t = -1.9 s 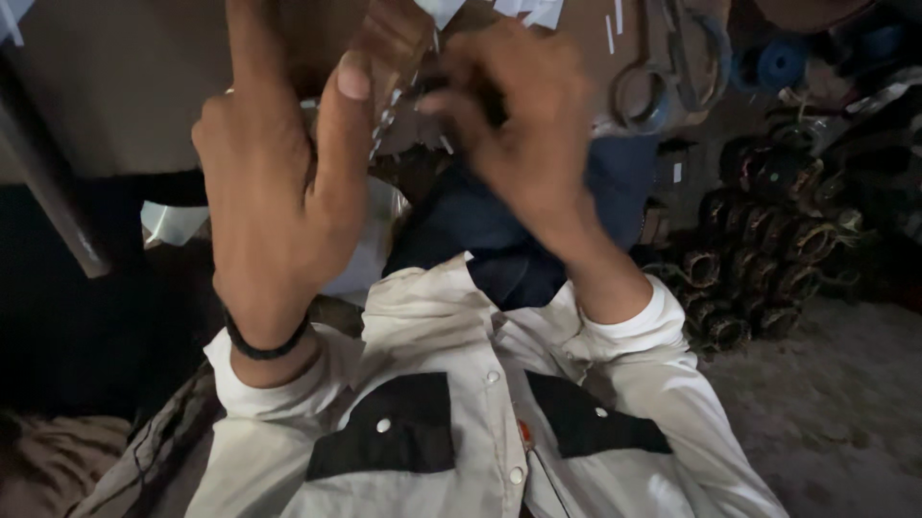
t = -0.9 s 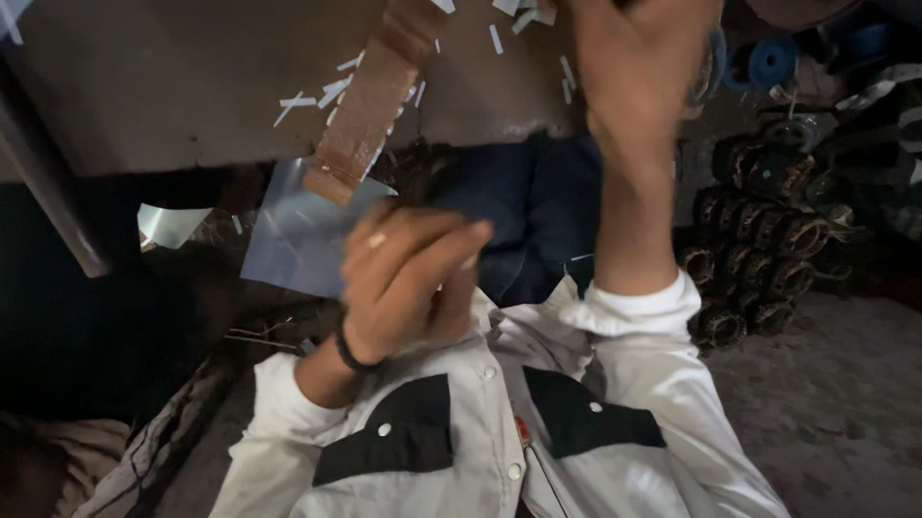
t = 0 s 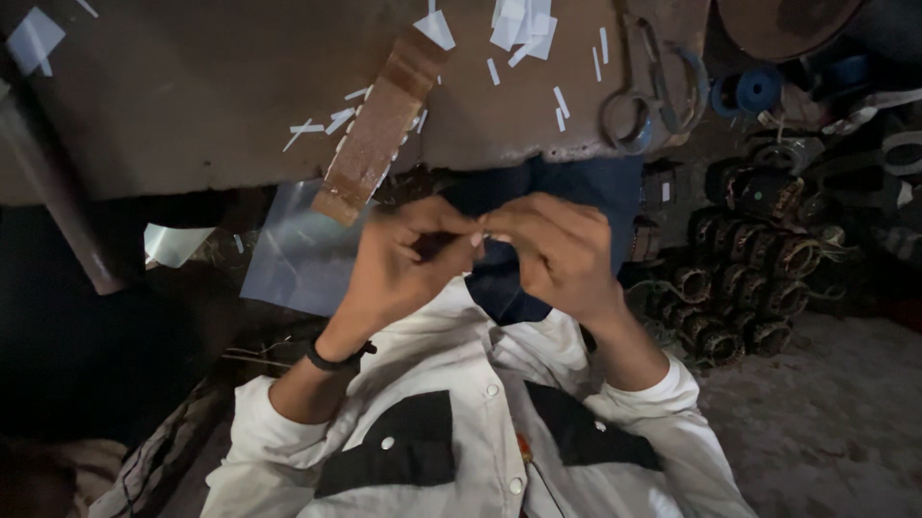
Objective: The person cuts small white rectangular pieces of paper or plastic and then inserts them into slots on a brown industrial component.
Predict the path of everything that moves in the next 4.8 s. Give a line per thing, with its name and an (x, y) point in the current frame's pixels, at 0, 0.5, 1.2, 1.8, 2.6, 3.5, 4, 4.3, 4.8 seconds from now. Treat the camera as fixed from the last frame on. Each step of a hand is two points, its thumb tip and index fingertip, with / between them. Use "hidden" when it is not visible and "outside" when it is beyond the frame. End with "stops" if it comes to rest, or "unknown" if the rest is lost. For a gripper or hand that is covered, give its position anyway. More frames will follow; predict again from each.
brown slotted stator core: (380, 129) (380, 129) (378, 117) (367, 118) (369, 117) (370, 107) (365, 118) stops
small white insulation paper piece: (486, 235) (460, 217) (411, 127) (403, 138) (404, 120) hidden hidden hidden hidden
left hand: (476, 239)/(475, 234) (433, 232)/(432, 223) (301, 203)/(346, 126) (291, 204)/(330, 102) (297, 205)/(338, 97) (287, 163)/(353, 144) (386, 295)/(367, 275) (471, 248)/(453, 226) (469, 233)/(464, 220)
right hand: (517, 225)/(497, 218) (490, 197)/(478, 200) (412, 140)/(417, 122) (402, 150)/(415, 121) (403, 109)/(449, 93) unknown

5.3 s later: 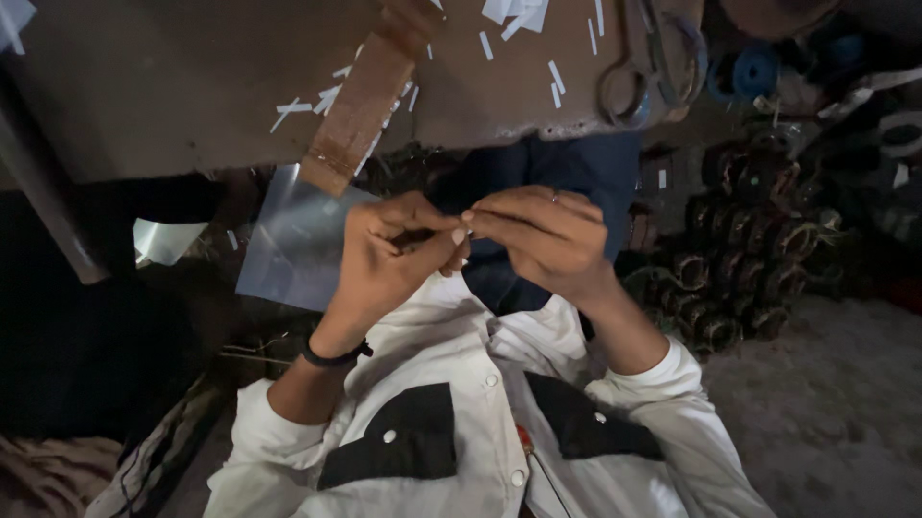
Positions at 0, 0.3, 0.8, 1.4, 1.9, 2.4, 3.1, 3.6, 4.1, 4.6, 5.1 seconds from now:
brown slotted stator core: (369, 95) (369, 95) (364, 76) (369, 62) (373, 63) (357, 77) (367, 88) (372, 64) stops
small white insulation paper piece: (467, 226) (449, 174) (408, 80) (422, 75) (417, 74) hidden hidden hidden hidden hidden hidden
small white insulation paper piece: hidden hidden hidden hidden hidden hidden hidden (509, 94) (487, 212) (477, 216) (428, 134)
left hand: (456, 232)/(461, 228) (367, 209)/(370, 195) (279, 142)/(339, 84) (307, 105)/(346, 30) (318, 100)/(343, 42) (276, 150)/(331, 27) (281, 150)/(325, 101) (284, 113)/(319, 74) (478, 223)/(467, 202) (465, 218)/(470, 211) (418, 49)/(423, 43)
right hand: (494, 217)/(474, 210) (477, 164)/(465, 162) (421, 95)/(426, 73) (425, 91)/(440, 58) (427, 55)/(474, 43) (457, 32)/outside (450, 36)/outside (529, 76)/(512, 67) (499, 197)/(503, 192) (500, 214)/(488, 197) (448, 137)/(453, 122)

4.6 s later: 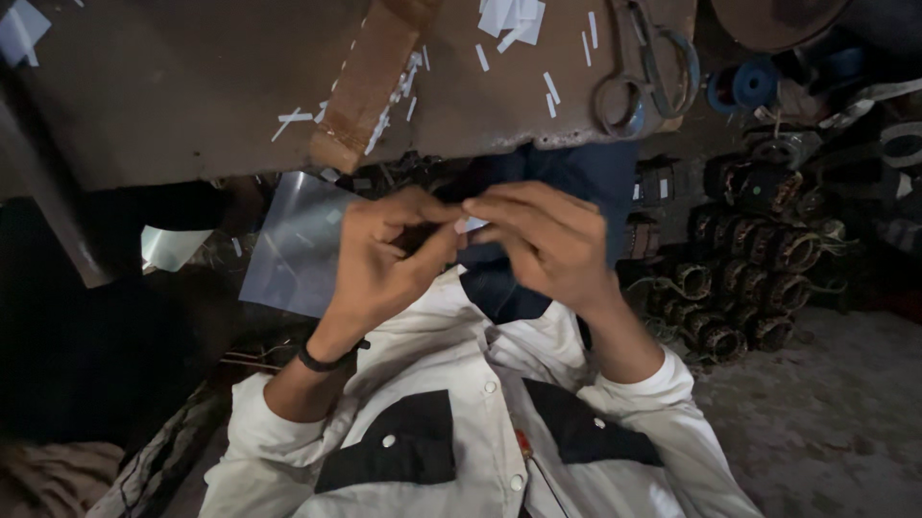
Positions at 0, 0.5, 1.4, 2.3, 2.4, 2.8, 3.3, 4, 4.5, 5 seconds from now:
small white insulation paper piece: (473, 223) (425, 145) (387, 114) (391, 125) (392, 124) hidden hidden hidden hidden hidden
small white insulation paper piece: hidden hidden hidden hidden hidden hidden hidden (469, 205) (499, 242) (456, 243)
left hand: (461, 225)/(466, 218) (412, 65)/(417, 59) (320, 92)/(382, 55) (321, 86)/(337, 26) (321, 87)/(331, 22) (331, 107)/(323, 48) (343, 102)/(309, 21) (412, 26)/outside (487, 256)/(488, 234) (451, 246)/(456, 247)
right hand: (495, 221)/(483, 204) (444, 148)/(448, 133) (400, 129)/(406, 110) (399, 137)/(410, 105) (400, 137)/(409, 108) (386, 114)/(422, 82) unknown

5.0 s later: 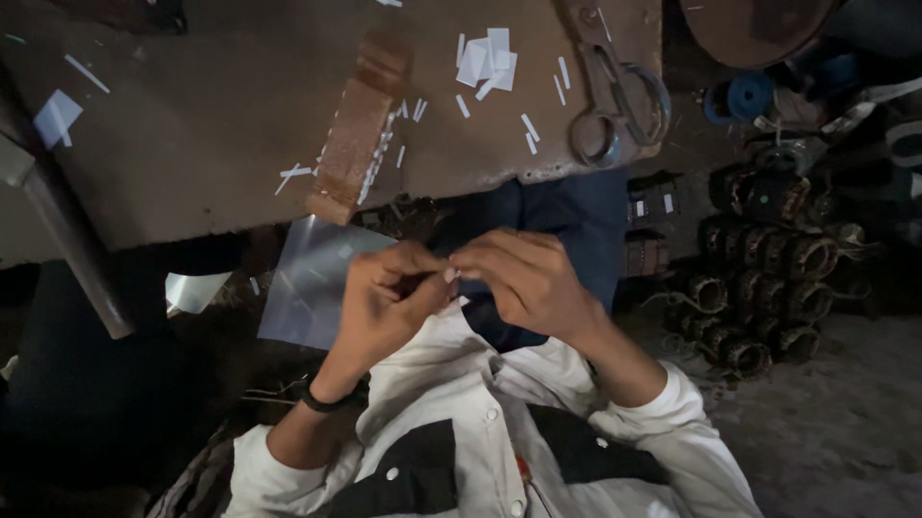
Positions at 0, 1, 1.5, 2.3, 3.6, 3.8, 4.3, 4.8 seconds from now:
brown slotted stator core: (359, 132) (364, 105) (356, 105) (354, 110) (366, 130) (366, 130) (366, 130) (382, 110)
small white insulation paper piece: (452, 273) (395, 117) (390, 120) hidden hidden hidden hidden hidden
small white insulation paper piece: hidden hidden hidden hidden (485, 257) (479, 267) (468, 227) (414, 136)
left hand: (449, 276)/(453, 277) (297, 141)/(342, 126) (293, 131)/(335, 122) (287, 175)/(308, 121) (470, 267)/(478, 258) (467, 269)/(474, 263) (331, 235)/(330, 212) (334, 167)/(350, 134)
right hand: (487, 269)/(468, 259) (406, 128)/(412, 112) (402, 125)/(409, 98) (465, 56)/(484, 31) (502, 248)/(497, 241) (508, 256)/(485, 248) (482, 214)/(482, 213) (426, 146)/(438, 130)

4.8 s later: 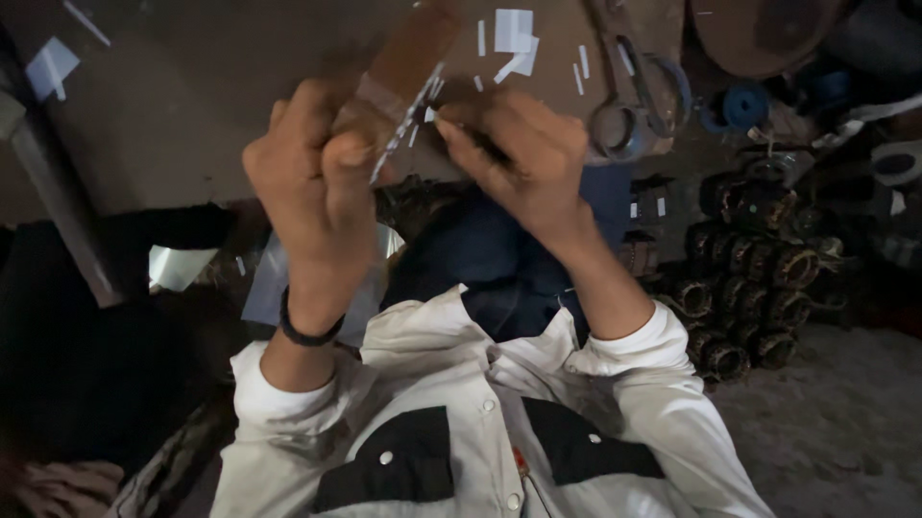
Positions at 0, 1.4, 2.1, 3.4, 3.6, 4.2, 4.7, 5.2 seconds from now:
small white insulation paper piece: (509, 30) (509, 30) (509, 30) (503, 217) (500, 230) (497, 250) (499, 237) (443, 159)
left hand: (355, 137)/(367, 107) (373, 106)/(378, 37) (389, 42)/outside (492, 224)/(488, 210) (485, 241)/(489, 230) (487, 255)/(491, 251) (489, 249)/(495, 233) (437, 31)/(449, 29)
right hand: (442, 127)/(456, 111) (442, 100)/(471, 76) (542, 53)/(557, 30) (528, 210)/(525, 208) (519, 219)/(514, 220) (520, 238)/(507, 228) (530, 227)/(513, 225) (454, 146)/(460, 129)

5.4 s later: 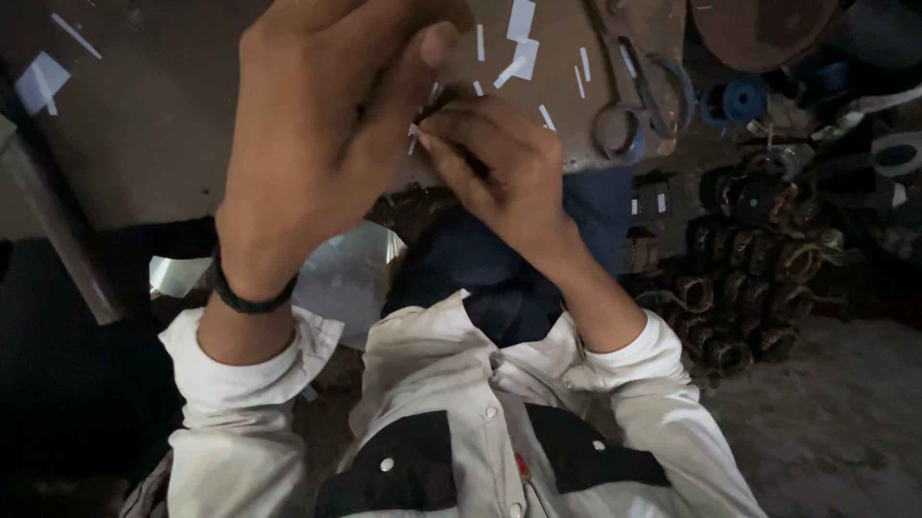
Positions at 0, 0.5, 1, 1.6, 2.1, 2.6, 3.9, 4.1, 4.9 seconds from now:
brown slotted stator core: (411, 86) (400, 85) (395, 84) (389, 83) (395, 70) (391, 80) stops
small white insulation paper piece: (415, 129) (434, 133) hidden hidden hidden hidden hidden hidden hidden
small white insulation paper piece: (524, 59) (524, 59) (524, 59) (524, 59) (528, 62) hidden (502, 207) (497, 222) (476, 226)
left hand: (423, 50)/(448, 45) (397, 75)/(427, 51) (374, 105)/(435, 38) (391, 67)/(436, 43) (430, 44)/(450, 31) (388, 197)/(386, 198) (485, 224)/(482, 211) (483, 229)/(480, 217) (428, 234)/(419, 215)
right hand: (432, 141)/(435, 119) (422, 136)/(434, 108) (423, 141)/(428, 114) (420, 107)/(456, 77) (505, 134)/(521, 81) (512, 147)/(520, 128) (515, 204)/(523, 195) (510, 216)/(515, 213) (514, 218)/(494, 212)

